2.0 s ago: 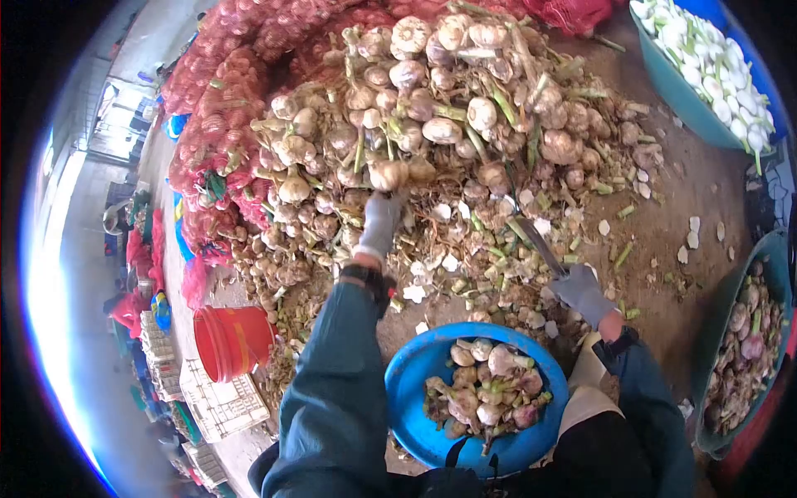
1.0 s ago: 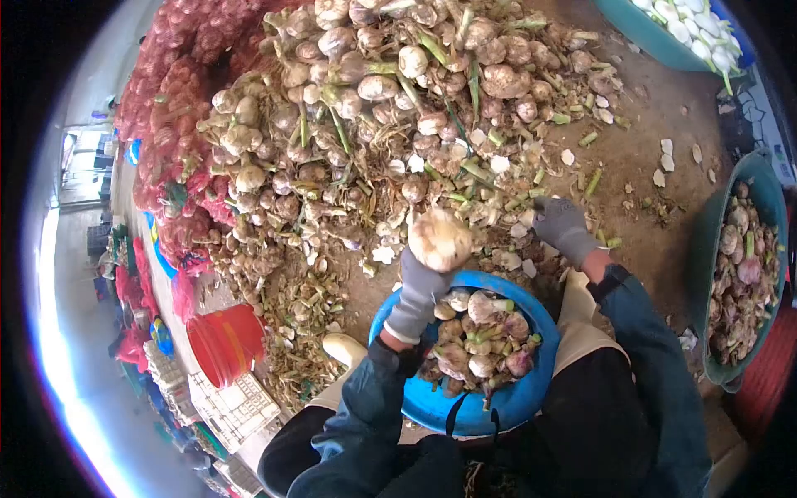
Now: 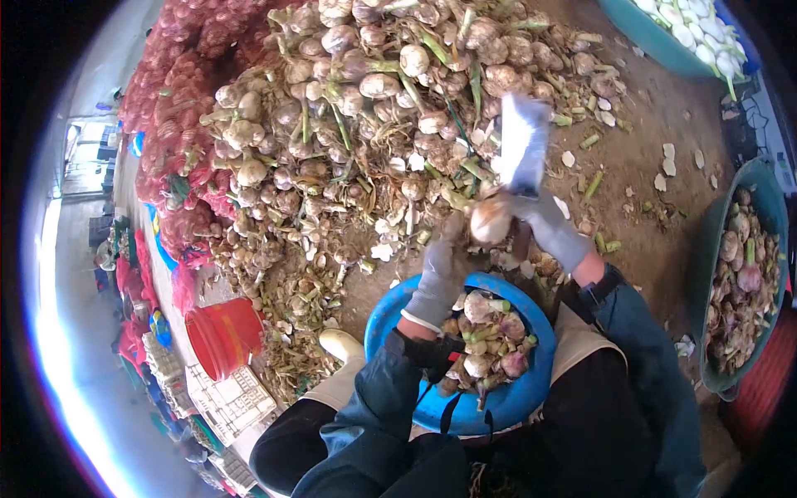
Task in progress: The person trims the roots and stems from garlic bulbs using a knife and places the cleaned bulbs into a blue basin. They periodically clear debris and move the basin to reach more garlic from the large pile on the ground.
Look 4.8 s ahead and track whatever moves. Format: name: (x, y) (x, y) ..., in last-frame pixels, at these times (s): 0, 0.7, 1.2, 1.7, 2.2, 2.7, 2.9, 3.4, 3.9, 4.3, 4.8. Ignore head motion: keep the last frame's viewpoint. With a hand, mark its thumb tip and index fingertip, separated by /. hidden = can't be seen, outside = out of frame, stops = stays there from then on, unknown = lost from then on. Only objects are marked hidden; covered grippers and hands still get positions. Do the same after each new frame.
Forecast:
cleaver knife: (524, 147) (502, 197) (444, 227) (524, 175) (466, 194) (493, 206) (482, 203) (426, 235) (541, 164) (476, 186) (529, 171)
large tan garlic bulb: (491, 220) (489, 352) (489, 352) (489, 352) (489, 352) (489, 352) (489, 352) (489, 352) (489, 352) (489, 352) hidden
small brown garlic bulb: (413, 188) (413, 184) (430, 205) (452, 233) (470, 245) (435, 314) hidden hidden hidden hidden hidden
small purplish garlic bulb: hidden hidden hidden hidden hidden (349, 246) (394, 219) (429, 223) (483, 230) (482, 230) hidden
left hand: (466, 218)/(459, 202) (418, 204)/(403, 201) (455, 236)/(441, 217) (477, 252)/(458, 220) (479, 251)/(471, 225) (361, 259)/(338, 255) (397, 241)/(398, 233) (435, 232)/(440, 222) (485, 250)/(476, 210) (472, 206)/(486, 208) (433, 114)/(432, 117)
right hand: (506, 203)/(495, 200) (523, 232)/(536, 224) (482, 240)/(487, 224) (525, 224)/(524, 216) (501, 220)/(504, 207) (513, 242)/(526, 233) (500, 237)/(513, 229) (476, 237)/(478, 226) (530, 210)/(523, 214) (503, 213)/(498, 191) (563, 198)/(572, 194)

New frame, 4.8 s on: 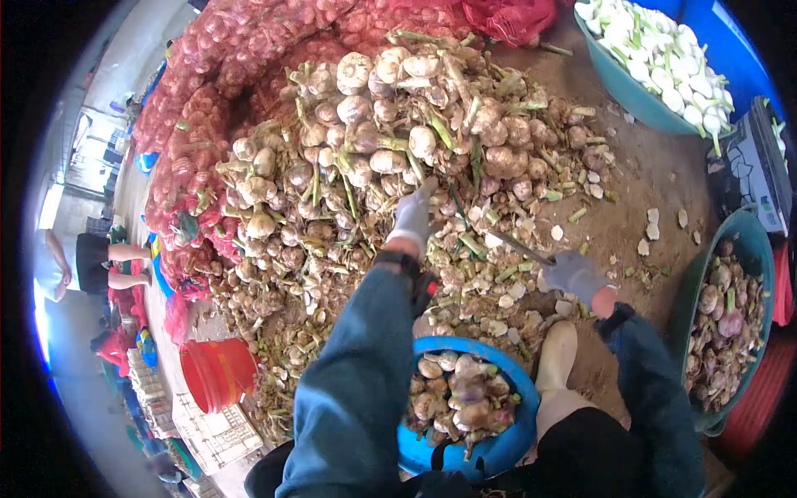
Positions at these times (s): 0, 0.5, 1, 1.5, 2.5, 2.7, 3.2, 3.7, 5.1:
cleaver knife: (519, 248) (476, 270) (463, 309) (475, 276) (526, 258) stops
pinkish garlic bulb: (435, 197) (475, 306) (450, 284) (453, 300) (497, 404) stops
left hand: (437, 195)/(435, 195) (476, 286)/(477, 283) (439, 289)/(456, 284) (481, 308)/(487, 299) (372, 257)/(355, 258) (361, 231)/(343, 228) (360, 264)/(346, 257) (344, 229)/(331, 224) (207, 322)/(208, 318)
right hand: (549, 273)/(558, 267) (516, 289)/(514, 277) (507, 309)/(504, 295) (516, 293)/(518, 284) (534, 283)/(547, 276) stops

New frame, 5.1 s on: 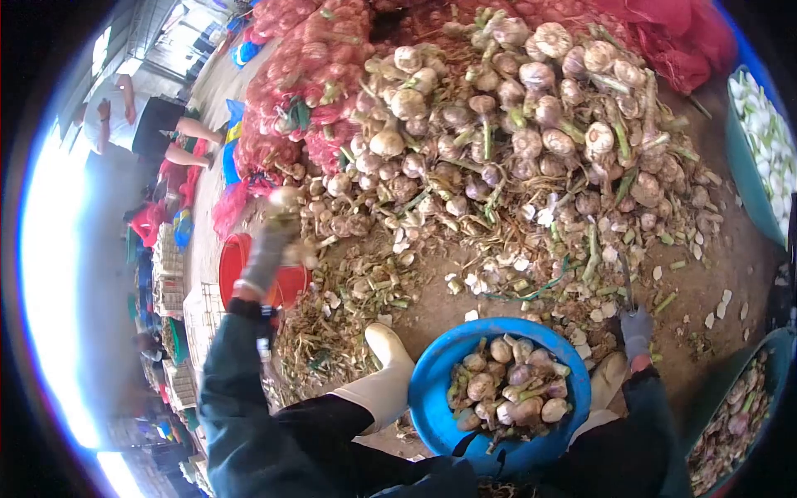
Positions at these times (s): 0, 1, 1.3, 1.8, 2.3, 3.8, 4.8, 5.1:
cleaver knife: (628, 281) (597, 259) (562, 263) (544, 294) hidden hidden hidden hidden
large garlic bulb with stem: hidden (420, 209) (528, 242) (537, 277) (544, 314) (537, 305) (530, 363) (536, 412)
left hand: (295, 222)/(295, 218) (449, 239)/(452, 238) (532, 290)/(526, 264) (526, 297)/(531, 283) (568, 318)/(572, 302) (569, 300)/(565, 293) (555, 340)/(560, 330) (447, 211)/(441, 181)
right hand: (622, 313)/(635, 310) (598, 295)/(607, 288) (562, 295)/(575, 287) (583, 314)/(587, 299) (624, 310)/(629, 299) (616, 319)/(617, 309) (622, 309)/(626, 304) (607, 319)/(618, 310)

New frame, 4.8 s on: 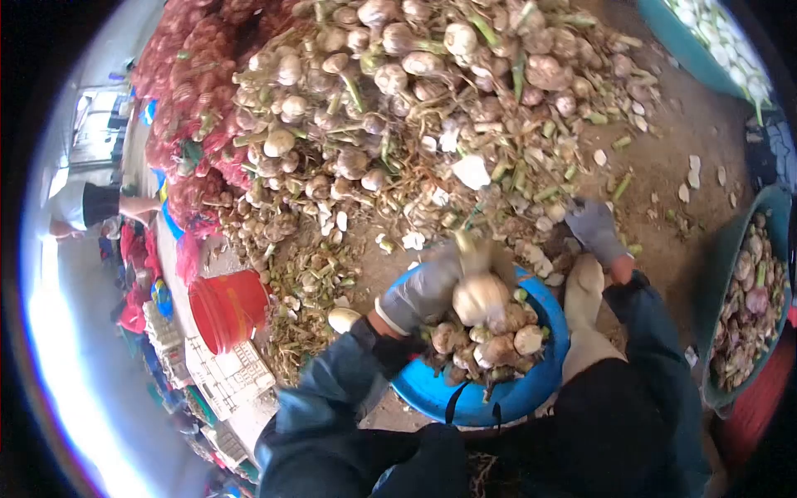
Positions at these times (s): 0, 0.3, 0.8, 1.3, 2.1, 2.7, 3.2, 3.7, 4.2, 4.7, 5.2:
cleaver knife: hidden hidden (491, 182) (450, 225) (552, 141) (535, 193) (474, 216) (474, 222) (495, 209) (526, 206) (460, 215)
large garlic bulb with stem: (481, 299) (506, 349) stops
purple garlic bulb with long stem: (352, 163) (352, 163) (421, 181) (456, 199) (507, 223) (451, 367) stops
small pale garlic bulb: (375, 179) (375, 179) (375, 179) (375, 179) (375, 179) (383, 196) (440, 204) hidden hidden hidden hidden
brownish garlic bulb: hidden hidden hidden hidden hidden (441, 212) hidden hidden hidden (444, 208) (454, 199)
left hand: (477, 269)/(484, 256) (345, 178)/(331, 152) (418, 209)/(404, 189) (465, 239)/(468, 220) (473, 214)/(462, 191) (392, 206)/(375, 176) (445, 207)/(441, 191) (476, 229)/(470, 213) (493, 290)/(514, 259) (450, 215)/(432, 193) (460, 236)/(450, 202)
right hand: (567, 208)/(572, 202) (556, 225)/(567, 211) (511, 223)/(526, 215) (504, 231)/(506, 216) (531, 200)/(519, 188) (553, 225)/(562, 220) (520, 230)/(521, 216) (524, 233)/(517, 212) (540, 233)/(533, 214) (551, 242)/(554, 229) (508, 225)/(507, 212)

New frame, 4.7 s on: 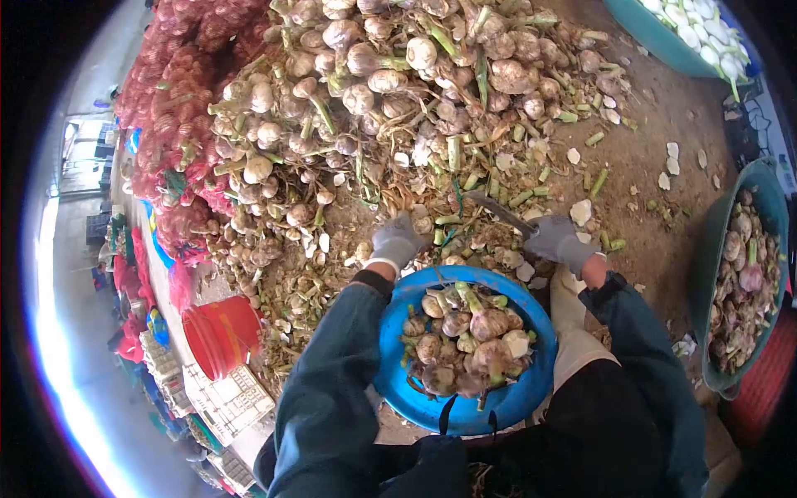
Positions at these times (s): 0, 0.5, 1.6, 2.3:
cleaver knife: (501, 213) (432, 228) (460, 184) hidden
brownish garlic bulb: (420, 222) (428, 212) (472, 238) (401, 358)
left hand: (426, 228)/(407, 208) (436, 249)/(424, 216) (460, 218)/(474, 219) (396, 254)/(374, 231)
right hand: (528, 246)/(532, 233) (479, 233)/(479, 221) (486, 226)/(483, 211) (514, 241)/(520, 228)

